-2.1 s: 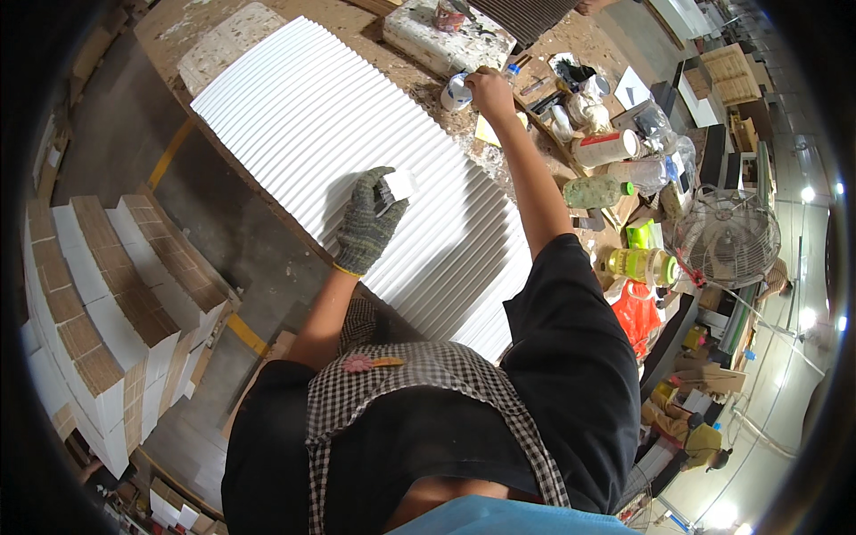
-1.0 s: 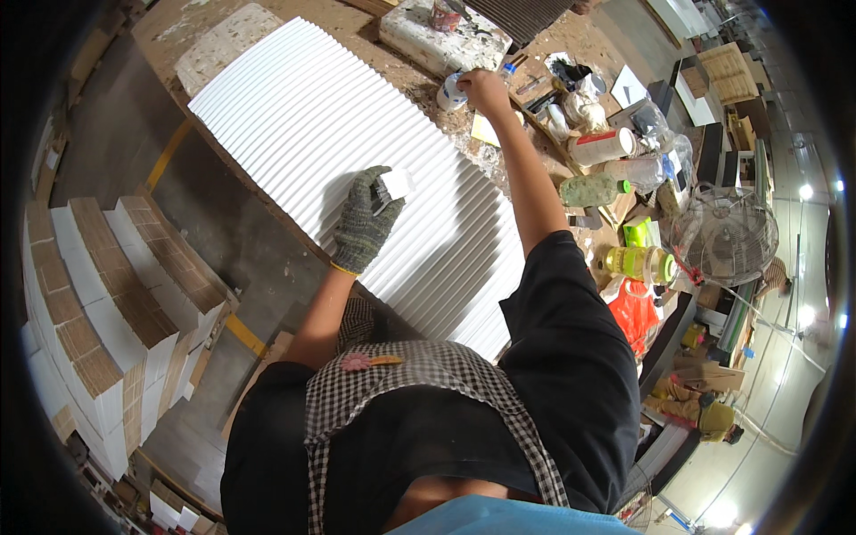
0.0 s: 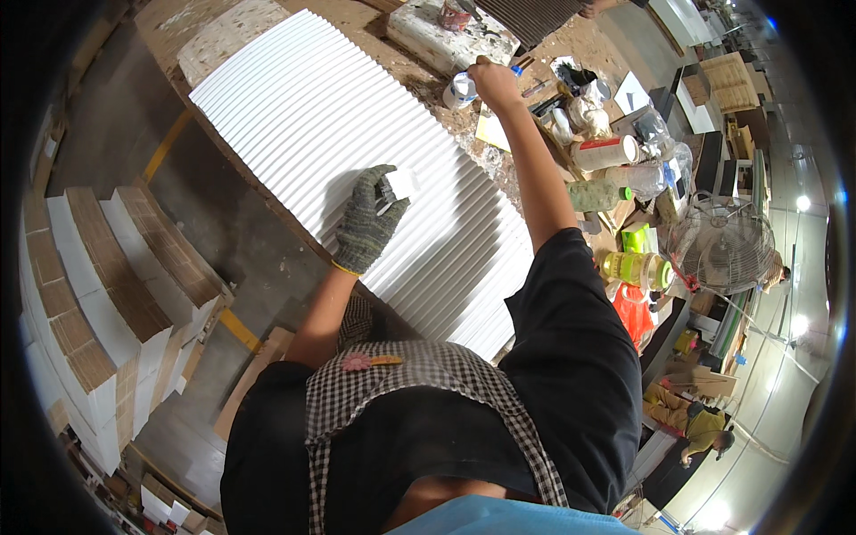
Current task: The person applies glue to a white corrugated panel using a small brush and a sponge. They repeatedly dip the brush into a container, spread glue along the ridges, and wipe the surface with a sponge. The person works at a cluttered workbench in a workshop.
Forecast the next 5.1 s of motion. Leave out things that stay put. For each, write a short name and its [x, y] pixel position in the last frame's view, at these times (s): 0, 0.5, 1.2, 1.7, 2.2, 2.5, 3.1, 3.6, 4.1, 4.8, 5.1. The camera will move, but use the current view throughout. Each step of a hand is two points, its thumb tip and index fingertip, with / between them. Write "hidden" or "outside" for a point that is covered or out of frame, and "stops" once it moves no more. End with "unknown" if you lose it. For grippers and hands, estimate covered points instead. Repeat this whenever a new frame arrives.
white-faced dark sponge block: [396, 186] [398, 185] [399, 185] [398, 185] [397, 184] [398, 185] [398, 186] [397, 186] [399, 186] [393, 179] [402, 147]
left hand: [404, 202]/[392, 169] [406, 200]/[393, 168] [406, 203]/[394, 169] [405, 200]/[393, 169] [405, 201]/[392, 170] [405, 201]/[392, 169] [405, 202]/[393, 168] [405, 202]/[393, 170] [406, 201]/[394, 170] [404, 194]/[386, 161] [412, 165]/[391, 132]
right hand: [473, 78]/[475, 78] [476, 77]/[478, 78] [477, 76]/[479, 77] [478, 75]/[481, 76] [476, 80]/[479, 80] [470, 74]/[468, 73] [469, 84]/[471, 87] [463, 83]/[467, 85] [472, 87]/[472, 89] [484, 71]/[486, 71] [492, 68]/[493, 68]

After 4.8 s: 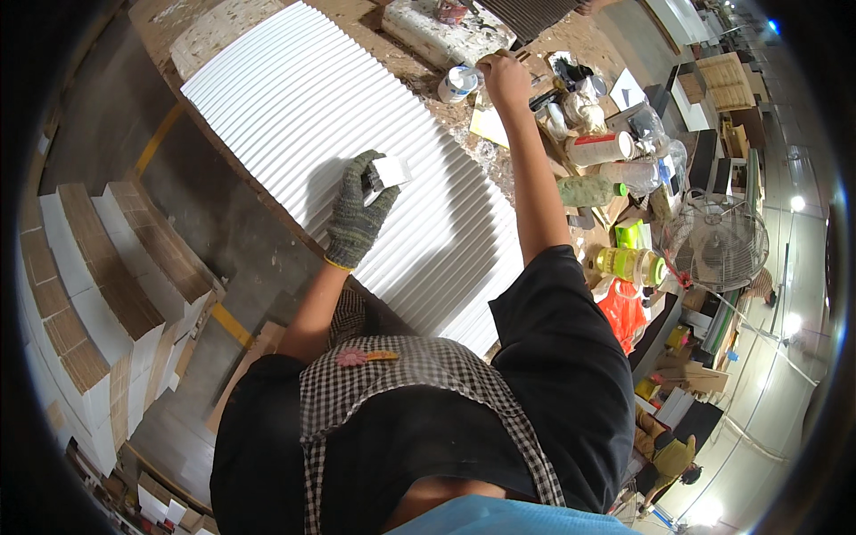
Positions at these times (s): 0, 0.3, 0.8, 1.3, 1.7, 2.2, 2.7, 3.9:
white-faced dark sponge block: [387, 173] [396, 140] [423, 85] [429, 80] [440, 79] [446, 83] [450, 84] [447, 114]
thin flat glue applicator: [475, 70] [480, 68] [475, 77] [485, 92] [492, 79] [482, 77] [491, 77] [488, 90]
left hand: [397, 188]/[379, 155] [406, 158]/[385, 125] [426, 97]/[411, 72] [429, 89]/[419, 68] [447, 91]/[432, 74] [455, 99]/[439, 76] [453, 98]/[452, 82] [427, 104]/[449, 99]
right hand: [479, 65]/[481, 65] [487, 62]/[488, 62] [492, 76]/[494, 75] [508, 98]/[506, 100] [514, 94]/[508, 93] [507, 92]/[502, 91] [516, 94]/[511, 92] [514, 107]/[512, 104]

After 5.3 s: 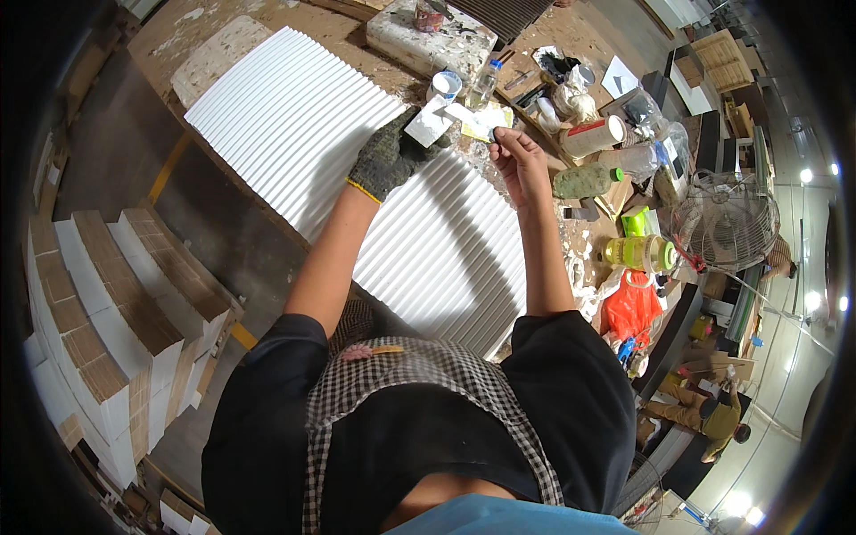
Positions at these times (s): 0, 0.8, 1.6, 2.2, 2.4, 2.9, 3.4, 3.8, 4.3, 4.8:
white-faced dark sponge block: [428, 126] [445, 86] [419, 89] [407, 95] [413, 99] [431, 103] [398, 113] [401, 112] [396, 115] [397, 119]
thin flat glue applicator: [469, 120] [473, 88] [466, 78] [471, 98] [486, 99] [457, 97] [461, 97] [465, 97] [477, 111] [461, 97]
left hand: [408, 108]/[433, 109] [429, 74]/[447, 71] [400, 80]/[417, 75] [383, 90]/[401, 85] [389, 91]/[409, 86] [412, 91]/[429, 87] [374, 110]/[390, 103] [378, 109]/[395, 103] [372, 110]/[389, 104] [374, 115]/[392, 108]
right hand: [502, 130]/[496, 129] [493, 92]/[491, 92] [486, 81]/[485, 84] [488, 104]/[490, 110] [504, 105]/[505, 109] [474, 106]/[475, 109] [474, 104]/[473, 107] [483, 105]/[482, 109] [494, 114]/[492, 117] [472, 111]/[475, 109]

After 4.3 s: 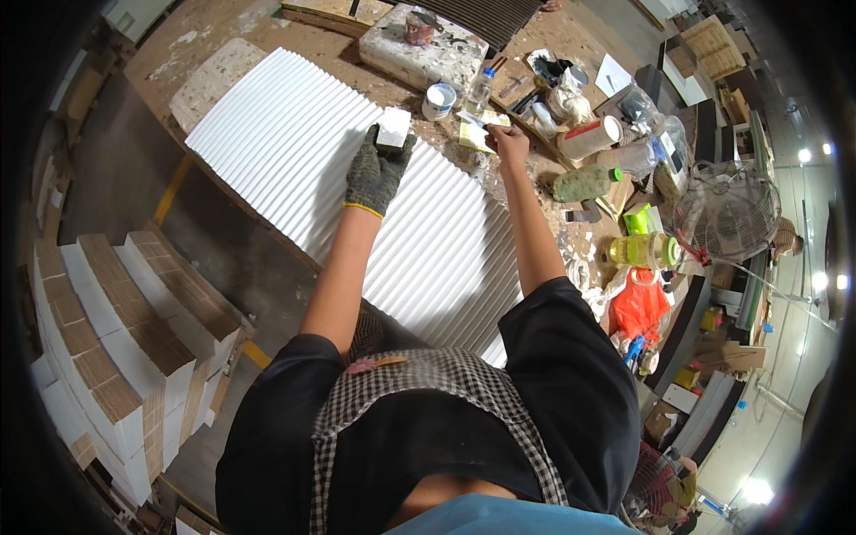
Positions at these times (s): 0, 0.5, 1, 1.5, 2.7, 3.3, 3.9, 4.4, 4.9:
white-faced dark sponge block: [393, 130] [395, 135] [396, 142] [434, 152] [421, 211] [387, 244] [427, 231] [436, 202] [461, 171]
thin flat glue applicator: [473, 120] [457, 108] [505, 138] hidden hidden hidden hidden hidden hidden
left hand: [369, 127]/[386, 119] [372, 132]/[389, 124] [369, 141]/[392, 136] [412, 151]/[428, 141] [331, 285]/[319, 269] [311, 225]/[297, 212] [298, 225]/[286, 207] [290, 228]/[277, 214] [293, 233]/[279, 220]
right hand: [490, 123]/[489, 126] [468, 121]/[471, 119] [518, 141]/[518, 144] [479, 162]/[462, 167] [420, 222]/[409, 204] [398, 257]/[379, 244] [432, 245]/[419, 232] [439, 218]/[427, 201] [462, 184]/[451, 167]

